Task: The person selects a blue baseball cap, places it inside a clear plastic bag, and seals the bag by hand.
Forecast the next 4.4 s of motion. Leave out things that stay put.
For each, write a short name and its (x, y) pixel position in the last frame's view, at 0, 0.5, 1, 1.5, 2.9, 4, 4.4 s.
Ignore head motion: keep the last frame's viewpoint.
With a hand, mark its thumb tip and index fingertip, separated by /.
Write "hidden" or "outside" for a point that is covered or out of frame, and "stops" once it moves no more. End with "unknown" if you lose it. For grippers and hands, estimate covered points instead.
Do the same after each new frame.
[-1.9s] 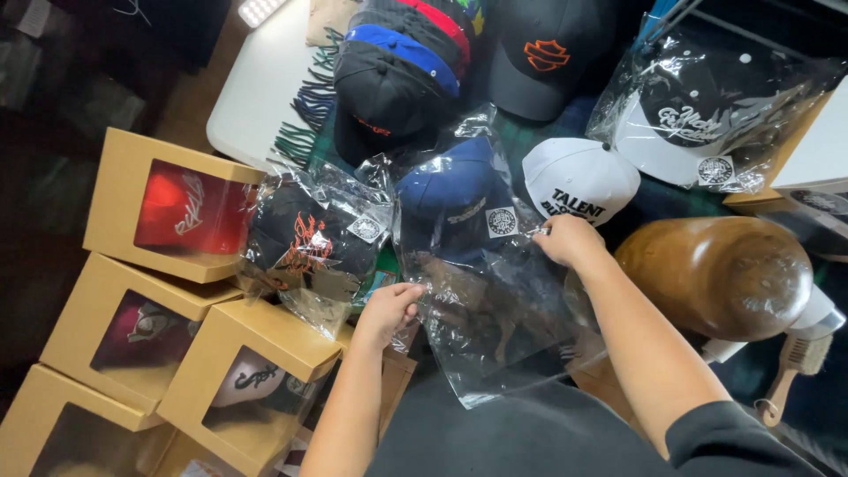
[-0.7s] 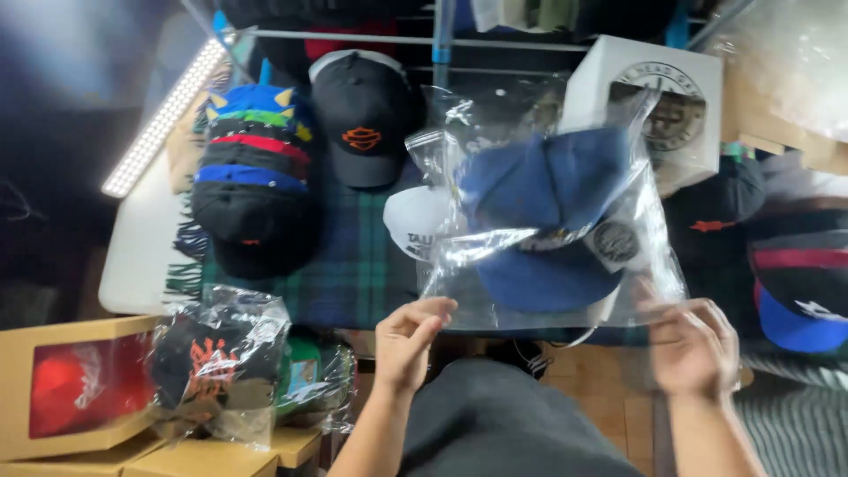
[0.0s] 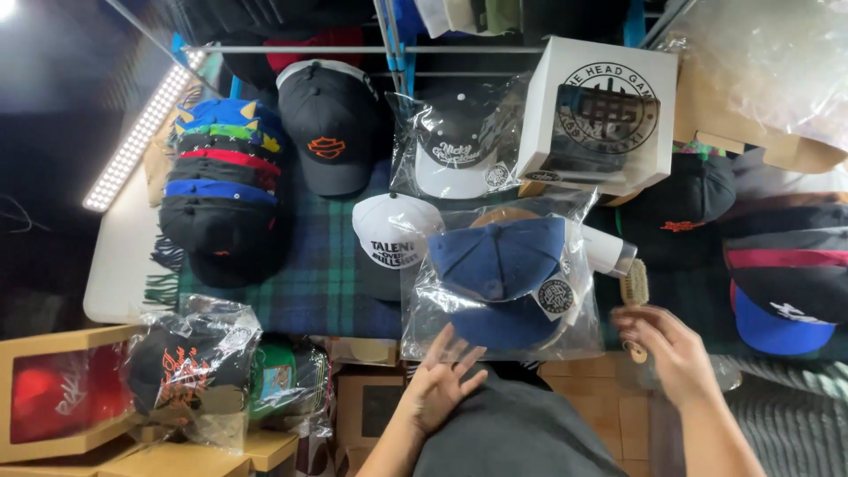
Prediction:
blue baseball cap: (498, 278) (501, 268) (510, 263) (531, 262) (526, 268) (543, 192) (500, 216)
clear plastic bag with logo sticker: (501, 276) (487, 281) (516, 267) (534, 258) (522, 268) (517, 185) (501, 220)
left hand: (444, 365)/(449, 324) (449, 332)/(437, 314) (417, 263)/(423, 247) (434, 229)/(442, 215) (475, 325)/(465, 285) (489, 311)/(478, 280) (500, 304)/(482, 281)
right hand: (632, 323)/(615, 314) (526, 209)/(522, 200) (598, 218)/(574, 212) (592, 202)/(593, 204) (534, 345)/(523, 338) (555, 301)/(561, 287) (567, 291)/(570, 274)

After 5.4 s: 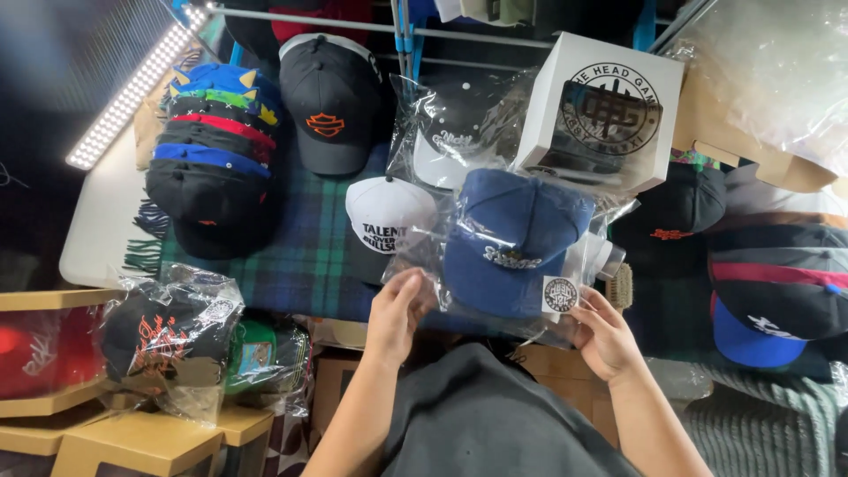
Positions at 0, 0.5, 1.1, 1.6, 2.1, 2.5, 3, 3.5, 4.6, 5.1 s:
blue baseball cap: (510, 241) (502, 244) (493, 248) (499, 242) (492, 245) (515, 262) (504, 256) (509, 250) (503, 250) (515, 250)
clear plastic bag with logo sticker: (504, 252) (491, 251) (483, 252) (496, 251) (489, 247) (508, 261) (490, 258) (500, 257) (503, 254) (509, 253)
left hand: (415, 273)/(417, 268) (419, 286)/(419, 272) (416, 291)/(428, 281) (407, 302)/(407, 276) (529, 178)/(534, 151) (605, 187)/(601, 193) (428, 158)/(420, 140) (438, 244)/(431, 247) (424, 250)/(427, 249) (441, 283)/(402, 219)
right hand: (570, 307)/(570, 289) (471, 151)/(468, 128) (451, 118)/(455, 119) (618, 226)/(607, 225) (549, 323)/(569, 299) (563, 330)/(559, 334) (577, 337)/(571, 336) (594, 254)/(585, 249) stops

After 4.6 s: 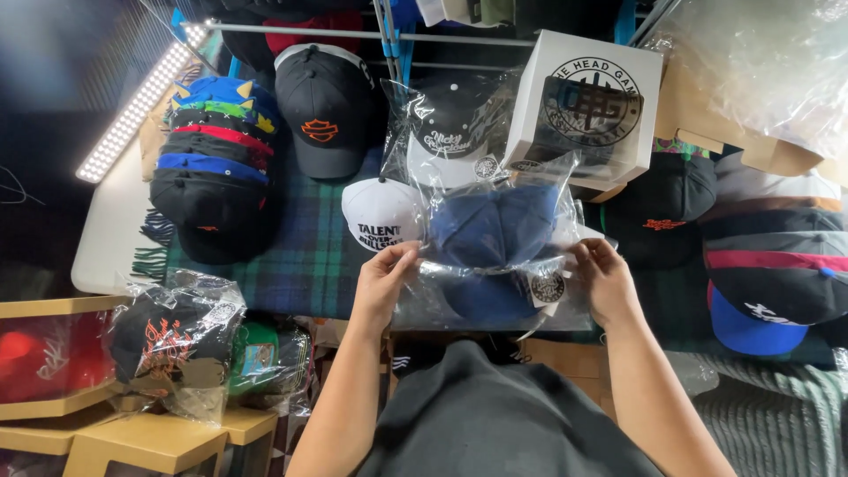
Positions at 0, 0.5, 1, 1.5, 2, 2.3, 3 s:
blue baseball cap: (493, 248) (504, 248) (514, 250) (521, 256) (527, 258) (523, 257) (515, 244)
clear plastic bag with logo sticker: (493, 252) (498, 250) (506, 253) (508, 259) (515, 259) (508, 258) (507, 251)
white cap with black brim and lettering: (382, 224) (382, 224) (382, 224) (381, 227) (363, 244) (297, 264) (294, 264)
left hand: (414, 250)/(418, 249) (430, 281)/(391, 220) (424, 268)/(393, 221) (388, 267)/(346, 257) (335, 261)/(308, 264) (288, 305)/(260, 315) (454, 298)/(445, 272)
right hand: (577, 247)/(572, 247) (579, 248)/(575, 250) (589, 254)/(583, 256) (596, 270)/(592, 271) (588, 283)/(578, 271) (583, 281)/(578, 269) (589, 265)/(588, 262)

